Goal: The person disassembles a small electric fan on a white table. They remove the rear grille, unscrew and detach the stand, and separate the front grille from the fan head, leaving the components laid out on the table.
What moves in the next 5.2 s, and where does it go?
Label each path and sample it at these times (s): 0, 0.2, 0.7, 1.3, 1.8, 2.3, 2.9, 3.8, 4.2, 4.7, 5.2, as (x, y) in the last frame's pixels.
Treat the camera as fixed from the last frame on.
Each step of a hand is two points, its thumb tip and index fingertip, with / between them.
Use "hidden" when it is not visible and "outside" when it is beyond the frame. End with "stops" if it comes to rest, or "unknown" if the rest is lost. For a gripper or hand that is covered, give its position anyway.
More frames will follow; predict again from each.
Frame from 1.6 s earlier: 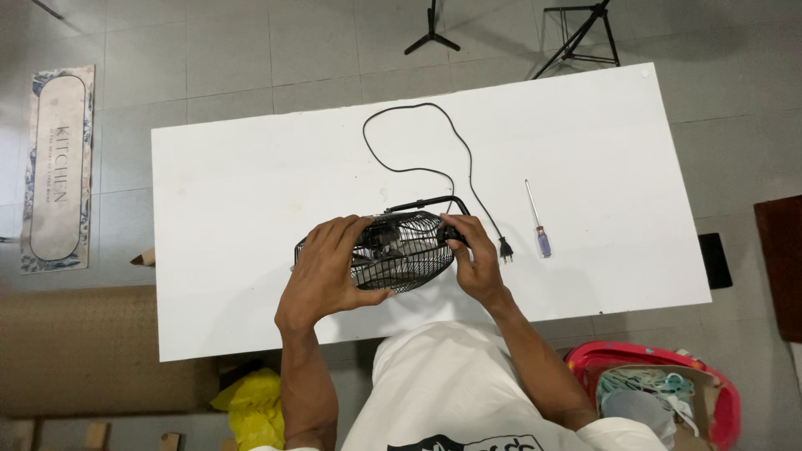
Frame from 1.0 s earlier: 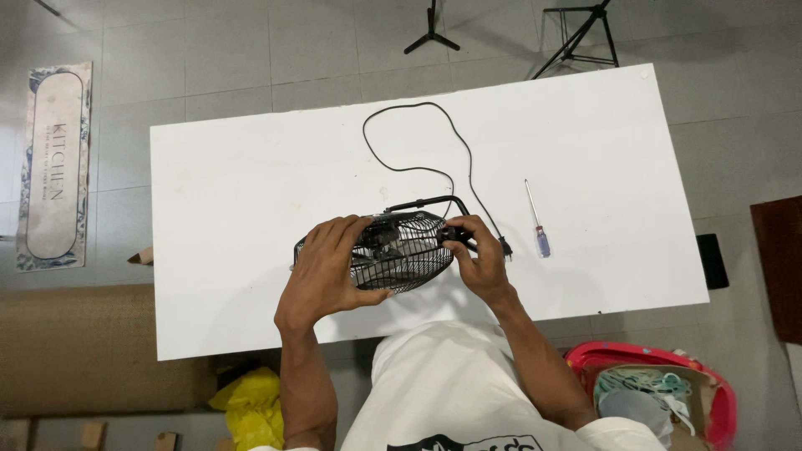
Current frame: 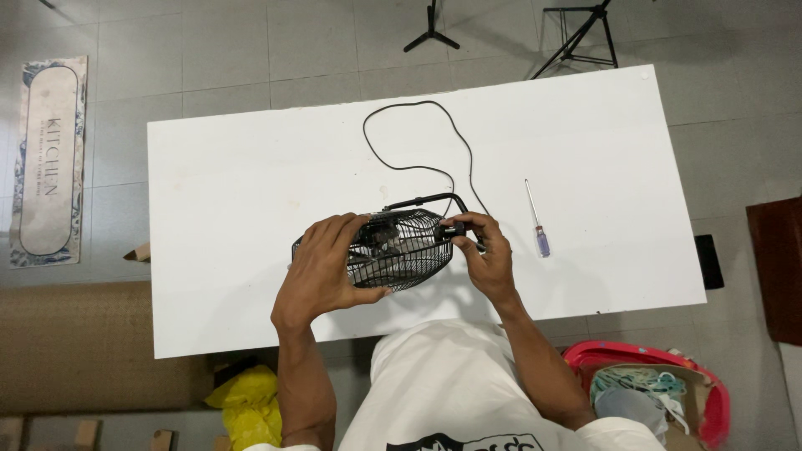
small black wire-cage fan: (375, 251) (375, 251) (375, 251) (376, 250) (380, 248) (381, 247) (388, 248) (379, 245) (378, 247) (386, 246) (406, 247)
round black screw knob: (457, 229) (458, 228) (475, 229) (499, 236) (506, 233) (535, 211) (563, 205) stops
round black screw knob: hidden hidden hidden hidden hidden hidden hidden hidden hidden (306, 254) (332, 243)
left hand: (385, 295)/(364, 216) (384, 297)/(364, 217) (383, 296)/(363, 217) (384, 296)/(361, 218) (385, 291)/(363, 214) (383, 291)/(364, 216) (385, 293)/(368, 216) (385, 289)/(366, 211) (389, 291)/(372, 213) (404, 290)/(390, 212) (433, 289)/(428, 214)
right hand: (453, 237)/(458, 218) (453, 236)/(458, 217) (466, 238)/(476, 218) (511, 247)/(496, 226) (515, 244)/(503, 224) (527, 213)/(534, 201) (555, 205)/(565, 202) (488, 219)/(492, 202) (449, 246)/(448, 216) (460, 242)/(457, 226) (483, 252)/(481, 235)

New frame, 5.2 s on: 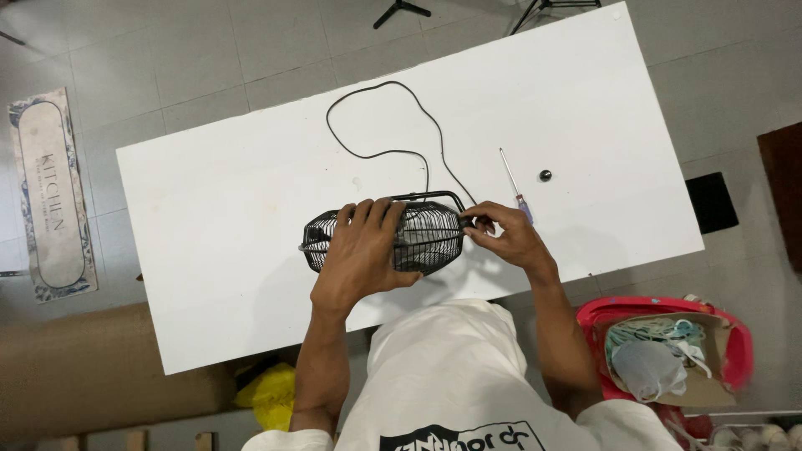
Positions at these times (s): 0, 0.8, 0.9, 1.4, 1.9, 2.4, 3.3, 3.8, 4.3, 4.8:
small black wire-cage fan: (383, 239) (412, 236) (413, 236) (416, 241) (418, 245) stops
small black washer: hidden hidden hidden hidden hidden hidden (504, 243) (504, 243) (502, 244) (517, 218)
round black screw knob: (303, 247) (334, 222) (335, 219) (340, 221) (341, 224) stops
left hand: (413, 279)/(398, 204) (447, 277)/(440, 207) (449, 277)/(442, 208) (455, 284)/(453, 214) (459, 288)/(458, 221) (460, 287)/(456, 221) (458, 291)/(454, 220) (459, 293)/(457, 226) stops
right hand: (465, 233)/(461, 217) (489, 239)/(485, 225) (490, 238)/(486, 225) (492, 246)/(490, 233) (492, 251)/(491, 237) (493, 254)/(492, 242) (495, 253)/(497, 243) (495, 250)/(497, 243) (499, 238)/(498, 241) (517, 226)/(506, 216)

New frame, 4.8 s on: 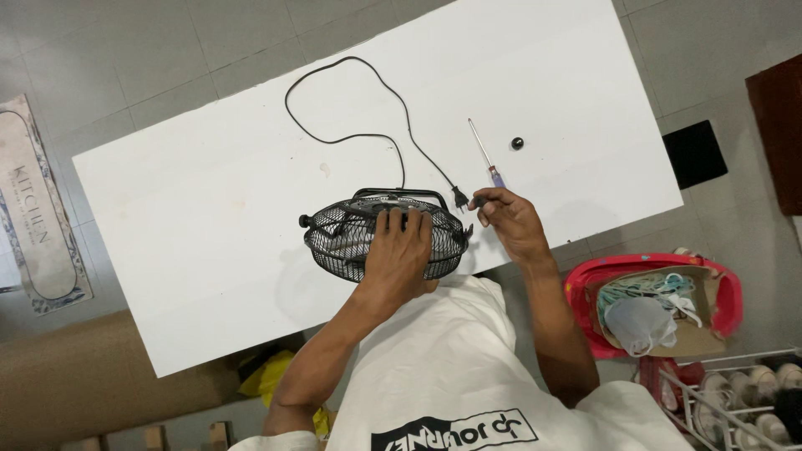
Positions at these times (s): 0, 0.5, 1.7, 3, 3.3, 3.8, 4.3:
small black washer: (479, 200) (476, 207) (450, 193) (517, 160) stops
right hand: (486, 206)/(475, 195) (492, 211)/(472, 197) (447, 204)/(451, 179) (509, 167)/(524, 155) (513, 169)/(533, 155) (481, 227)/(462, 197) (442, 278)/(448, 207)

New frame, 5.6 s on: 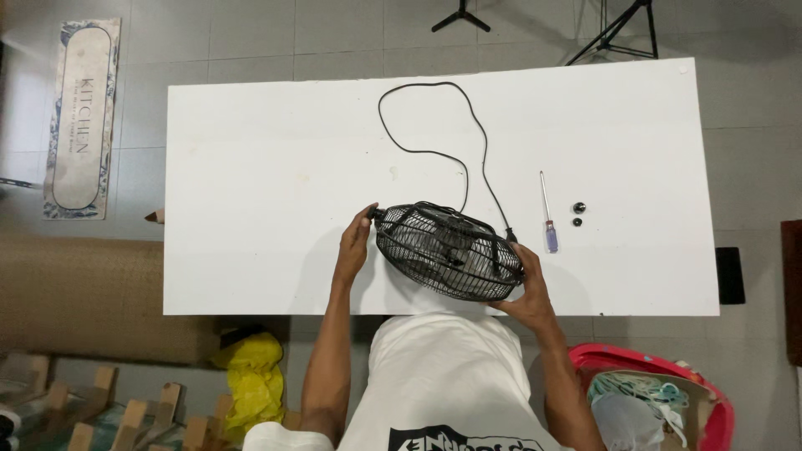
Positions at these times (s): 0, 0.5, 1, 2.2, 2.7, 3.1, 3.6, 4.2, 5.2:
small black wire-cage fan: (447, 252) (449, 251) (446, 244) (435, 230) (448, 227) (455, 224) (450, 226) (448, 229) (452, 234)
round black screw knob: (372, 213) (373, 213) (360, 214) (387, 208) (417, 207) (435, 202) (431, 202) (432, 204) (441, 216)
left hand: (367, 219)/(376, 206) (372, 217)/(387, 212) (360, 218)/(370, 210) (389, 217)/(381, 204) (416, 220)/(406, 202) (427, 215)/(417, 203) (424, 214)/(414, 204) (425, 215)/(417, 206) (437, 237)/(426, 209)
right hand: (483, 304)/(514, 244) (485, 303)/(518, 244) (488, 286)/(499, 245) (471, 273)/(469, 224) (488, 269)/(480, 230) (487, 254)/(483, 223) (485, 257)/(484, 228) (529, 206)/(522, 186) (491, 276)/(492, 201)

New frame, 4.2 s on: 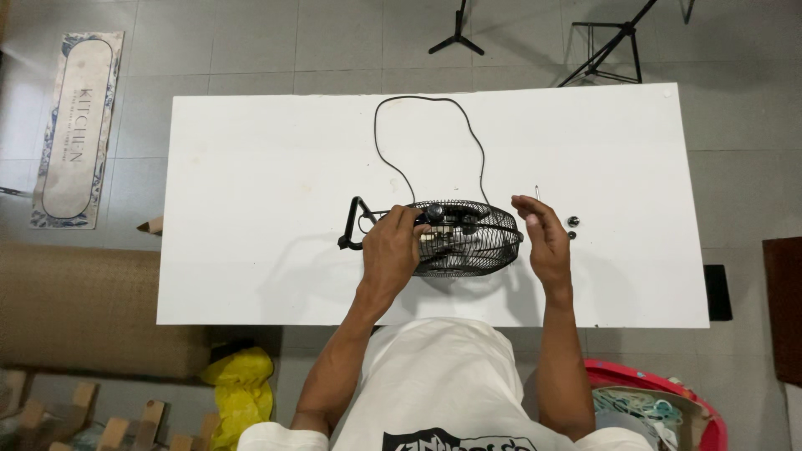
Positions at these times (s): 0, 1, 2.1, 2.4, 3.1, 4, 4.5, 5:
small black wire-cage fan: (449, 238) (452, 244) (457, 243) (456, 243) (457, 242) (457, 242) (458, 246) (460, 252)
round black screw knob: (434, 214) (443, 225) (447, 226) (446, 224) (446, 223) (446, 222) (445, 232) (449, 238)
left hand: (427, 224)/(419, 216) (439, 245)/(428, 218) (456, 233)/(434, 224) (459, 225)/(433, 227) (448, 233)/(450, 212) (461, 247)/(444, 204) (453, 244)/(445, 223) (462, 248)/(435, 241)
right hand: (527, 217)/(520, 198) (490, 285)/(491, 212) (493, 285)/(497, 214) (493, 285)/(496, 214) (494, 284)/(499, 212) (492, 283)/(498, 212) (494, 289)/(500, 216) (496, 295)/(501, 222)

